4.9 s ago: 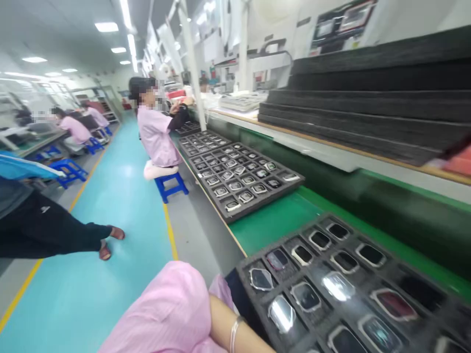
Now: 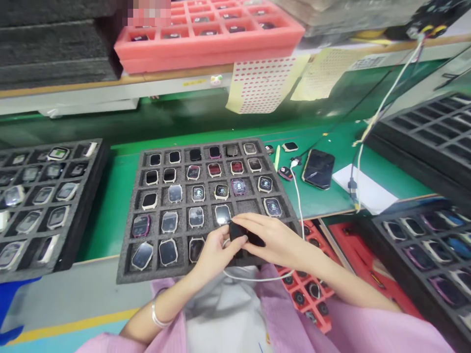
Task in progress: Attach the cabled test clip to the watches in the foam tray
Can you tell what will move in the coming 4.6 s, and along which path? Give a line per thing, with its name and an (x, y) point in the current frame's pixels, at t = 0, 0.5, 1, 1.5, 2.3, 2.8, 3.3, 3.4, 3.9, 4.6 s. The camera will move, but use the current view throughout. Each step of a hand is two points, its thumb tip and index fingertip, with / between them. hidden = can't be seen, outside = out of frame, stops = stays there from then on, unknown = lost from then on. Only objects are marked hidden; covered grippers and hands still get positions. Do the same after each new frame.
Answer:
black test clip with white cable: (235, 234) (238, 231) (234, 236) (235, 242) (236, 239) (224, 234) (209, 232) (208, 232) (203, 235) (210, 231)
dark-cased smartwatch: (237, 230) (239, 229) (237, 231) (237, 235) (238, 236) (250, 212) (248, 209) (248, 208) stops
silver smartwatch: (222, 214) (222, 214) (222, 214) (222, 214) (222, 214) (222, 214) (223, 211) (223, 210) (209, 229) (212, 228)
left hand: (247, 237)/(247, 230) (247, 234)/(246, 228) (249, 242)/(244, 237) (249, 246)/(246, 236) (247, 241)/(247, 229) (236, 245)/(236, 233) (222, 248)/(221, 232) (220, 248)/(220, 231) (213, 235)/(219, 228) (216, 229)/(220, 221)
right hand: (244, 240)/(230, 224) (244, 236)/(234, 218) (241, 241)/(230, 224) (243, 246)/(232, 230) (241, 245)/(232, 226) (254, 219)/(247, 202) (222, 220)/(215, 204) (221, 219)/(215, 201) (210, 242)/(199, 224) (213, 238)/(201, 218)

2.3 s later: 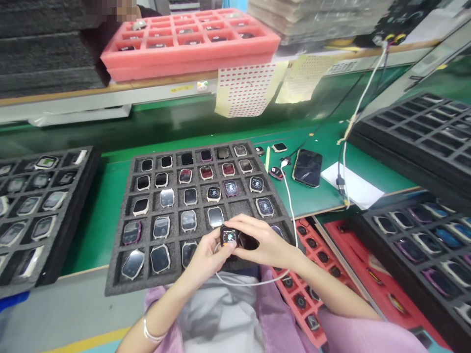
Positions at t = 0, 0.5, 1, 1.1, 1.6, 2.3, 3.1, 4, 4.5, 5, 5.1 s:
black test clip with white cable: (227, 239) (215, 235) (200, 234) (199, 234) (194, 237) (201, 233) (173, 236) (173, 244) hidden hidden hidden
dark-cased smartwatch: (230, 236) (241, 212) (239, 209) (238, 208) (236, 205) stops
silver smartwatch: (216, 217) (216, 217) (216, 213) (214, 211) (200, 232) (204, 230) (217, 208) stops
silver smartwatch: (189, 222) (189, 222) (189, 222) (189, 222) (189, 222) (189, 222) (189, 222) (178, 238) (170, 244) stops
left hand: (238, 241)/(238, 229) (226, 245)/(227, 234) (213, 249)/(213, 234) (211, 250)/(211, 232) (204, 237)/(210, 230) (206, 230)/(211, 222) (183, 242)/(188, 235) (181, 251)/(185, 234) (170, 241)/(181, 242) (175, 240)/(181, 236) (177, 240)/(182, 234)
right hand: (232, 245)/(222, 227) (245, 219)/(237, 202) (214, 222)/(206, 206) (212, 221)/(206, 202) (201, 244)/(190, 226) (204, 240)/(191, 220) (218, 217)/(210, 202) (180, 242)/(166, 230) (176, 248)/(160, 235) stops

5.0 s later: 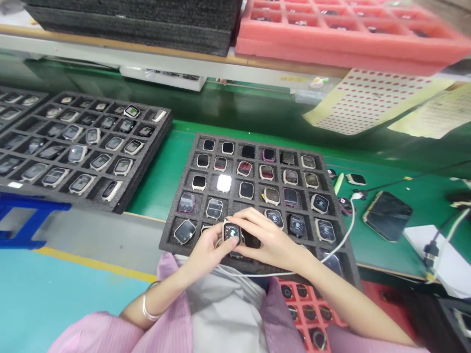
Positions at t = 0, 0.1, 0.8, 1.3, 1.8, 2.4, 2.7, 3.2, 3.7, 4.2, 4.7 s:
silver smartwatch: (232, 233) (233, 234) (238, 235) (237, 237) (235, 237) (239, 217) (241, 209) stops
silver smartwatch: (214, 208) (214, 208) (214, 208) (214, 208) (214, 208) (214, 208) (213, 204) (204, 224) (203, 230) (206, 231) (209, 230)
left hand: (241, 236)/(240, 233) (240, 236)/(241, 231) (247, 237)/(248, 229) (245, 241)/(247, 234) (243, 242)/(245, 234) (216, 237)/(216, 226) (212, 234)/(213, 219) (212, 234)/(214, 222) (210, 234)/(214, 229) (213, 234)/(217, 230) (217, 233)/(220, 228)
right hand: (236, 243)/(225, 221) (237, 243)/(226, 220) (244, 245)/(233, 224) (241, 247)/(233, 229) (238, 248)/(231, 229) (225, 216)/(221, 206) (215, 210)/(213, 199) (209, 233)/(196, 217) (207, 241)/(196, 220) (211, 240)/(202, 220) (213, 241)/(204, 219)

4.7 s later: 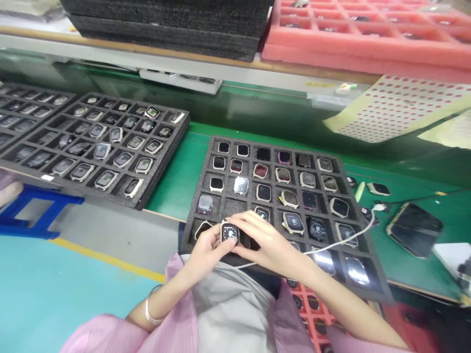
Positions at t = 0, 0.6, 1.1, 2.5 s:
black test clip with white cable: hidden (218, 235) (202, 237) (217, 240)
silver smartwatch: (230, 233) (235, 208) hidden (234, 206)
purple smartwatch: (205, 204) (205, 204) (203, 203) (218, 236)
left hand: (238, 237)/(239, 232) (230, 248)/(230, 239) (210, 246)/(213, 241) (224, 237)/(227, 229)
right hand: (233, 244)/(224, 222) (236, 220)/(233, 203) (202, 209)/(206, 199) (220, 249)/(212, 228)

